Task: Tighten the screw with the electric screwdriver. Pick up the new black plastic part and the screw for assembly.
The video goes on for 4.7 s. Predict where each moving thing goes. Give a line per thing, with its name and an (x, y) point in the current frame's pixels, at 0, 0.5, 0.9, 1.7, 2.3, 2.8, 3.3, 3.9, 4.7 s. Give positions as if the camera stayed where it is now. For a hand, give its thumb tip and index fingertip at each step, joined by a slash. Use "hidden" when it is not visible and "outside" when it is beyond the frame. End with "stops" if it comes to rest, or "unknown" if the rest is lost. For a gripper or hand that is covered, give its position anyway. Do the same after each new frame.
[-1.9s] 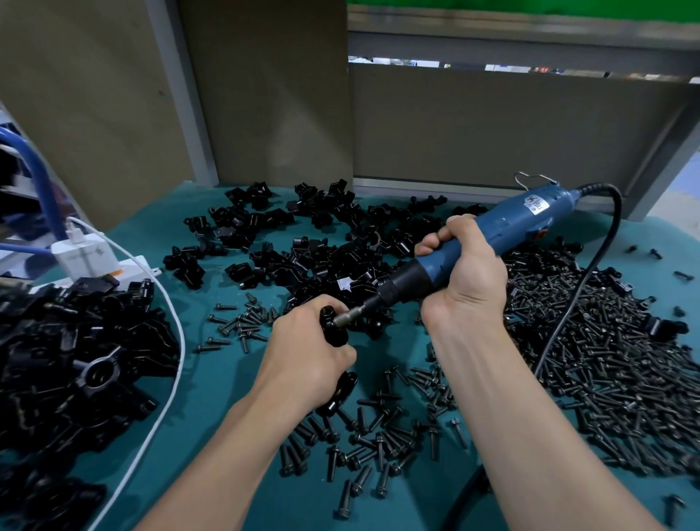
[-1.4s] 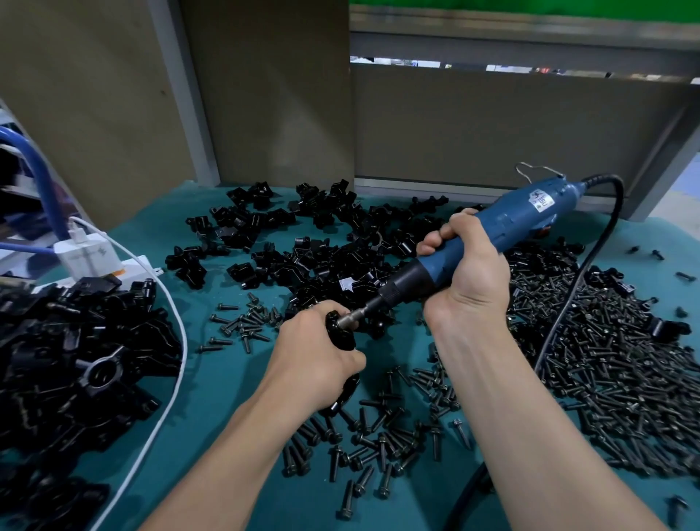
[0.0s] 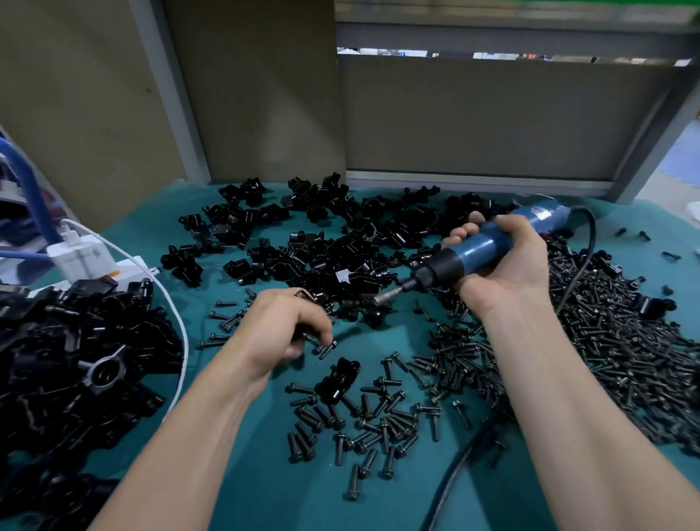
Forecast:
blue electric screwdriver: (481, 249) (450, 275) (424, 281) stops
black ring clamp assembly: (308, 328) (336, 300) (356, 324) (342, 303) (360, 317) (365, 322) (363, 324) (368, 330) (361, 326)
left hand: (333, 332)/(324, 331) (366, 302)/(355, 300) (345, 286)/(375, 303) (325, 275)/(351, 297) (380, 301)/(381, 320) (401, 332)/(389, 317) (397, 335)/(395, 309) (398, 340)/(401, 315) (389, 337)/(392, 310)
right hand: (480, 220)/(471, 217) (460, 277)/(464, 260) (384, 334)/(361, 291) (406, 342)/(392, 331) (415, 320)/(402, 308) (399, 319)/(402, 314) (399, 315)/(402, 319) (394, 314)/(400, 330) (394, 327)/(392, 326)

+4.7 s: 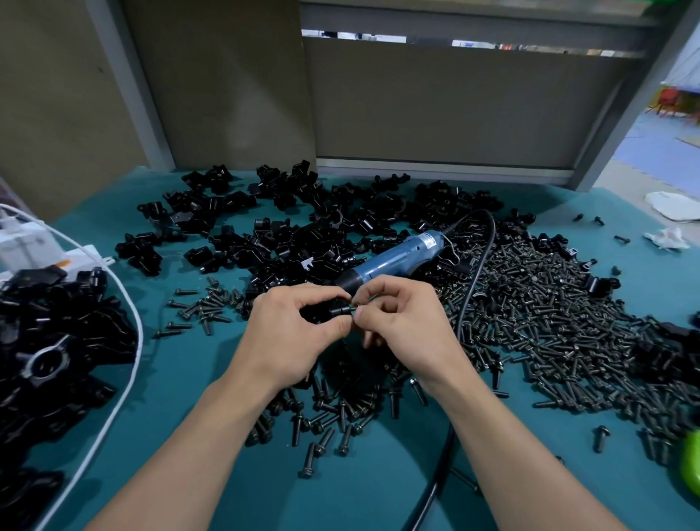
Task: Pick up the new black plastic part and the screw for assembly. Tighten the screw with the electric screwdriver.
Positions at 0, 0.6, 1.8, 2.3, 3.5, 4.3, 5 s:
blue electric screwdriver: (388, 265) (388, 265) (388, 265) (388, 265) (435, 243) (441, 251) (434, 253)
black ring clamp assembly: (322, 310) (323, 312) (321, 314) (293, 288) (299, 300) (312, 307) (304, 308)
dark metal screw: (345, 310) (344, 312) (341, 315) (310, 283) (314, 295) (330, 306) (321, 307)
left hand: (350, 320)/(352, 294) (348, 324)/(357, 302) (351, 326)/(356, 298) (318, 289)/(314, 275) (328, 300)/(317, 288) (341, 321)/(341, 294) (333, 320)/(334, 290)
right hand: (354, 310)/(351, 309) (349, 294)/(356, 329) (351, 306)/(358, 330) (388, 268)/(380, 278) (433, 199)/(432, 212) (434, 217)/(441, 222) (424, 218)/(434, 225)

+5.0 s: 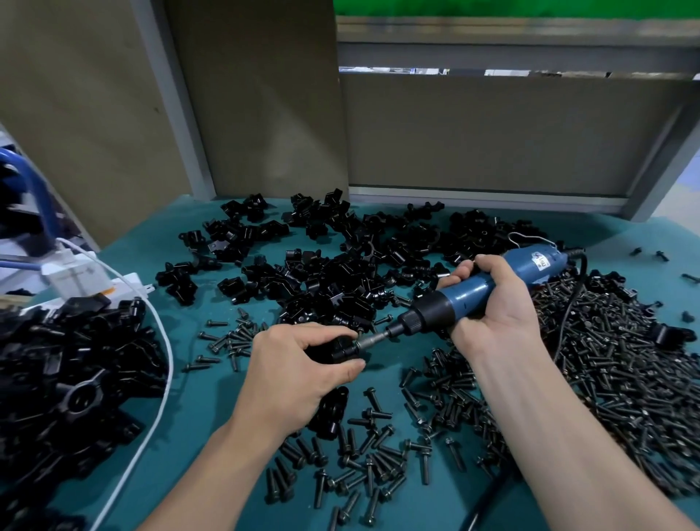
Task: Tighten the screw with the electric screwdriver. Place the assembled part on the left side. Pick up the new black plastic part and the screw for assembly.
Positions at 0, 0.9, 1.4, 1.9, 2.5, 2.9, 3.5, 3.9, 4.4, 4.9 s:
blue electric screwdriver: (472, 294) (466, 297) (482, 290) (428, 303) (387, 329) stops
black ring clamp assembly: (331, 350) (332, 353) (346, 352) (266, 318) (210, 317) outside hidden hidden hidden hidden
black plastic clamp half: hidden hidden hidden hidden hidden hidden hidden hidden (359, 260) (322, 327)
left hand: (362, 363)/(364, 333) (360, 367)/(360, 343) (381, 351)/(373, 368) (273, 303)/(290, 297) (230, 318)/(226, 269) outside (84, 379)/outside (309, 317)/(277, 280) (308, 306)/(297, 280) (307, 302)/(311, 272)
right hand: (461, 256)/(472, 263) (457, 260)/(471, 265) (480, 249)/(485, 252) (425, 296)/(433, 285) (232, 297)/(224, 315) outside (197, 325)/(174, 300) (324, 311)/(341, 256) (361, 258)/(346, 256) (319, 350)/(330, 345)

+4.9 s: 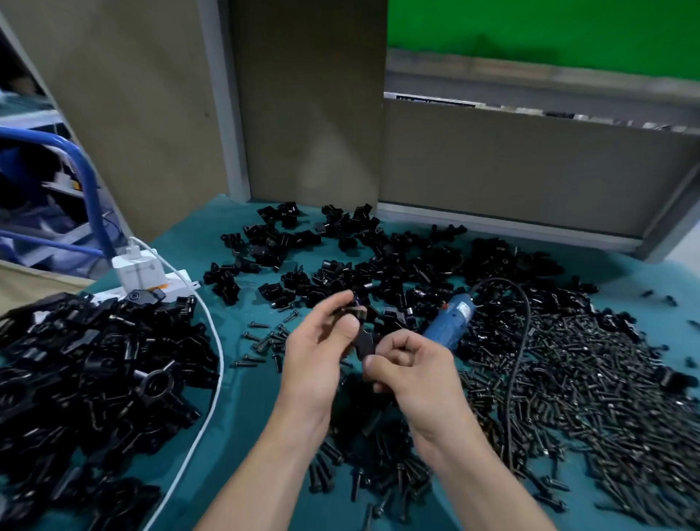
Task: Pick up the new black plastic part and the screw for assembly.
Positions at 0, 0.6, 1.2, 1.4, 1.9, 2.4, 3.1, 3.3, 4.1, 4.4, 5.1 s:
black plastic clamp half: (349, 316) (333, 328) (327, 324) (324, 322) (329, 323) (350, 331) (361, 336) (356, 335) (364, 348) (376, 337) (370, 328)
black plastic clamp half: (365, 343) (474, 355) hidden hidden hidden hidden hidden hidden hidden hidden hidden
black plastic clamp half: hidden hidden hidden hidden (407, 294) (396, 315) (386, 334) (388, 326) (379, 341) (398, 333) (390, 324)
left hand: (352, 318)/(360, 293) (338, 316)/(346, 323) (344, 328)/(348, 325) (341, 330)/(344, 330) (344, 331)/(347, 332) (370, 334)/(372, 321) (387, 342)/(382, 344) (365, 359)/(374, 331) (362, 390)/(399, 336) (389, 348)/(397, 314) (379, 329)/(376, 308)
right hand: (360, 363)/(374, 360) (476, 373)/(484, 342) (435, 323)/(421, 305) (421, 307)/(397, 282) (422, 306)/(409, 300) (403, 315)/(398, 304) (387, 342)/(377, 319) (394, 332)/(387, 306) (393, 356)/(369, 321) (401, 348)/(393, 299) (403, 340)/(400, 288)

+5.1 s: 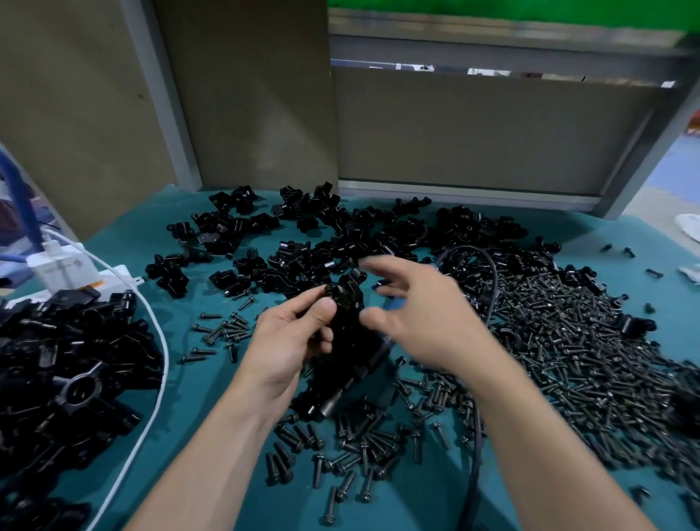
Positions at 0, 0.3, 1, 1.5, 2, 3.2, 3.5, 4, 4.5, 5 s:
black plastic clamp half: (325, 304) (305, 310) (312, 313) (325, 317) (336, 316) (336, 318) (331, 323) (326, 321) (325, 325) (322, 320)
black plastic clamp half: (346, 298) (320, 298) (328, 302) (339, 307) (349, 307) (352, 314) (347, 320) (340, 312) (341, 315) (339, 310)
dark metal screw: hidden hidden (431, 310) (393, 286) (361, 294) (354, 311) (349, 314) (347, 316) (351, 323) (349, 317)
left hand: (332, 304)/(332, 284) (308, 292)/(312, 287) (317, 297)/(316, 291) (334, 307)/(329, 295) (345, 314)/(349, 297) (348, 315)/(338, 289) (346, 318)/(335, 291) (345, 320)/(337, 294) (347, 328)/(352, 303) (349, 321)/(339, 290)
right hand: (360, 313)/(353, 259) (432, 346)/(433, 331) (438, 307)/(418, 303) (388, 307)/(385, 283) (365, 309)/(364, 294) (366, 298)/(360, 305) (361, 307)/(355, 313) (357, 310)/(350, 313) (356, 307)/(354, 323) (355, 313)/(351, 318)

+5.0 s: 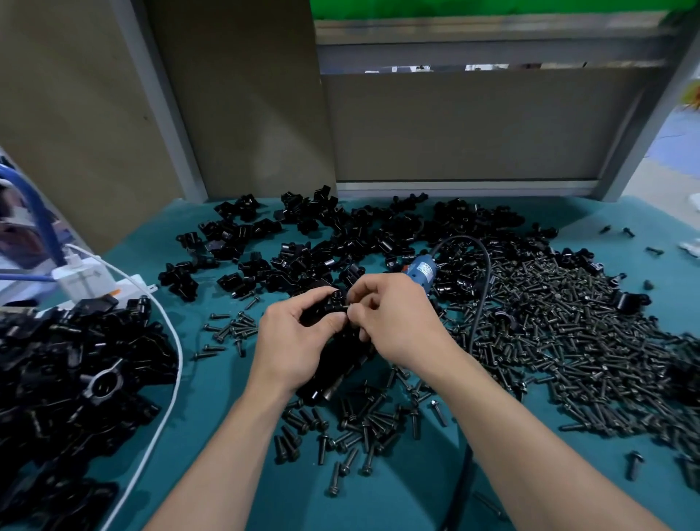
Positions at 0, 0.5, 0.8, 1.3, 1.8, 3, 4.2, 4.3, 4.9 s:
black plastic clamp half: (322, 312) (324, 312) (320, 313) (325, 314) (323, 319) (324, 327) (321, 312) stops
black plastic clamp half: (337, 302) (339, 303) (336, 303) (340, 304) (337, 310) (335, 317) (334, 301) stops
left hand: (347, 311)/(336, 283) (343, 316)/(335, 286) (340, 317)/(335, 290) (344, 318)/(334, 292) (351, 328)/(352, 303) (345, 340)/(352, 315) (338, 316)/(348, 288) (339, 315)/(344, 283) (351, 313)/(351, 291)
right hand: (352, 303)/(347, 308) (358, 304)/(350, 311) (350, 299)/(347, 311) (354, 308)/(353, 312) (343, 301)/(358, 331) (344, 309)/(344, 331) (346, 298)/(335, 301) (347, 293)/(339, 307) (346, 298)/(350, 315)

